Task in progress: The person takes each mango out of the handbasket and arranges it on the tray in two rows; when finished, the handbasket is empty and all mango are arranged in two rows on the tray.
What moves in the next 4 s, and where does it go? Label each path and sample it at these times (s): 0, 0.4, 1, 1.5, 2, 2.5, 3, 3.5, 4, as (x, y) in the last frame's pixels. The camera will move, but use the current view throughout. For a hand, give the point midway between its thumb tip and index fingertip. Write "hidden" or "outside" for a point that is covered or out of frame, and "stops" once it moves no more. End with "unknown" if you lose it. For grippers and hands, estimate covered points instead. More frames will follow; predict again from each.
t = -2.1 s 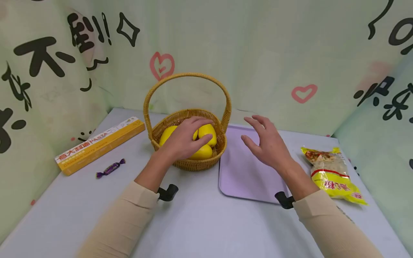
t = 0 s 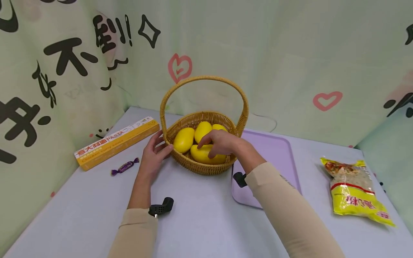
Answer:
yellow mango: (207, 154) (207, 155) (210, 148) (219, 139) (234, 133) (262, 133) (277, 138) (265, 144) (254, 146)
right hand: (209, 152) (208, 154) (212, 146) (220, 138) (236, 134) (264, 132) (278, 135) (266, 138) (257, 140)

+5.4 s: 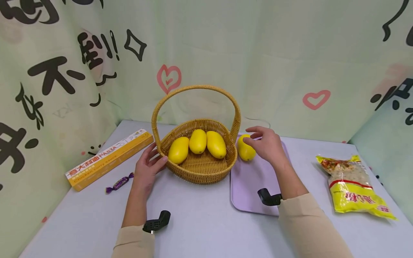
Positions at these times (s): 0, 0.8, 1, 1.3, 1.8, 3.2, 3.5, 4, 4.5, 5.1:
yellow mango: (216, 145) (216, 145) (216, 145) (216, 145) (214, 146) (213, 147) (213, 146) (214, 139) (215, 131) (214, 129)
right hand: (250, 135) (215, 139) (213, 139) (213, 140) (214, 143) (214, 143) (213, 143) (216, 137) (217, 129) (218, 127)

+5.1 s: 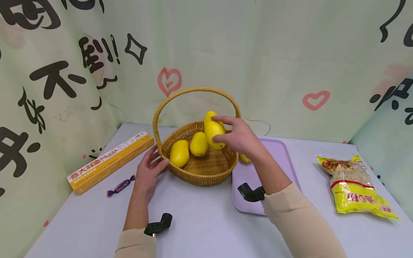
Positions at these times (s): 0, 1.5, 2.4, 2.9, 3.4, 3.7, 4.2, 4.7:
yellow mango: (215, 130) (236, 132) (263, 127) (272, 129) (275, 137) (277, 142) (274, 150) (274, 151)
right hand: (218, 129) (242, 132) (270, 126) (278, 127) (280, 134) (280, 138) (277, 145) (279, 146)

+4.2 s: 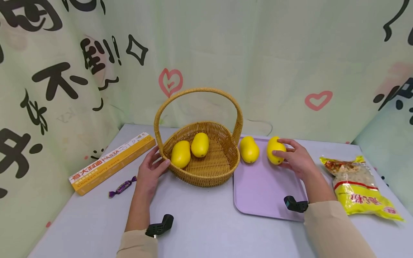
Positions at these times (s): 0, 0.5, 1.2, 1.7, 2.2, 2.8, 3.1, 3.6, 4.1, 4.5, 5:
right hand: (279, 145) (281, 147) (284, 148) (283, 147) (282, 147) (282, 143) (279, 137) (268, 127) (246, 129) (230, 133) (214, 133)

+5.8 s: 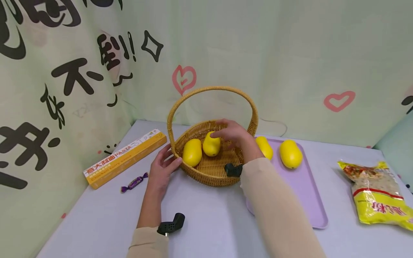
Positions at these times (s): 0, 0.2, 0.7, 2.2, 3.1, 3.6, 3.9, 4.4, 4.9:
yellow mango: (212, 144) (212, 144) (211, 144) (212, 131) (218, 134) (223, 140) (226, 141) (233, 143) (242, 148)
right hand: (219, 129) (217, 130) (215, 137) (218, 125) (224, 129) (229, 134) (233, 135) (240, 138) (249, 143)

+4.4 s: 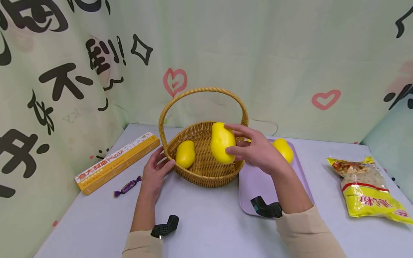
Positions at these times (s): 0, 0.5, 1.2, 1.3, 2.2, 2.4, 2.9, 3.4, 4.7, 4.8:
yellow mango: (223, 143) (233, 148) (247, 158) (248, 160) (258, 178) (259, 181) stops
right hand: (230, 138) (239, 142) (253, 151) (255, 153) (264, 170) (263, 174) (261, 177) (263, 174) (261, 159) (261, 158)

